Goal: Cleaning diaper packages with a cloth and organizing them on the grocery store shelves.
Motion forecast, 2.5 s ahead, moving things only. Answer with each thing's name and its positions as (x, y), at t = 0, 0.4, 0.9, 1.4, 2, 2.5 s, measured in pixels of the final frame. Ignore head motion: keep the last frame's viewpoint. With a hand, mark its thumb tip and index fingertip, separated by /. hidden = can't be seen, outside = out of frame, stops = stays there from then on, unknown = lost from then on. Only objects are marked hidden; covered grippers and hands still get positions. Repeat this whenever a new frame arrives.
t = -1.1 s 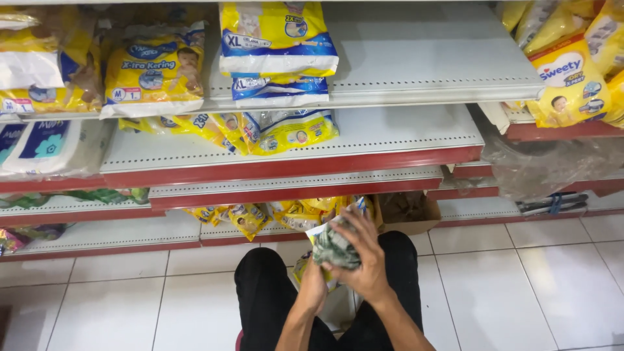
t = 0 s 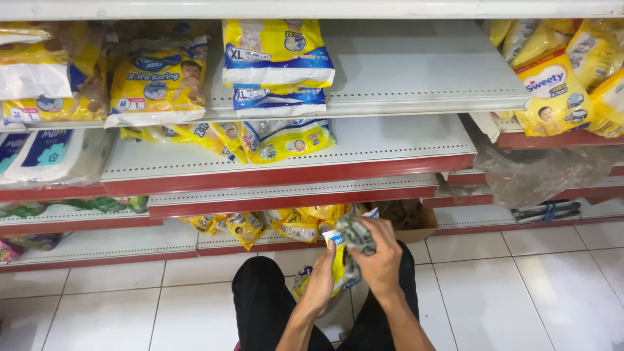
yellow diaper package: (340, 259) (349, 248) (344, 247) (342, 245) (346, 245) (338, 255)
grey-green patterned cloth: (356, 235) (339, 257) (333, 261) (328, 273) (330, 280) (354, 244)
left hand: (328, 247)/(347, 251) (325, 251)/(345, 251) (315, 246)/(338, 242) (311, 240)/(340, 241) (313, 236)/(330, 215) (314, 245)/(326, 220)
right hand: (351, 245)/(359, 218) (330, 259)/(340, 237) (329, 275)/(328, 245) (325, 283)/(325, 258) (326, 279)/(329, 259) (352, 253)/(368, 226)

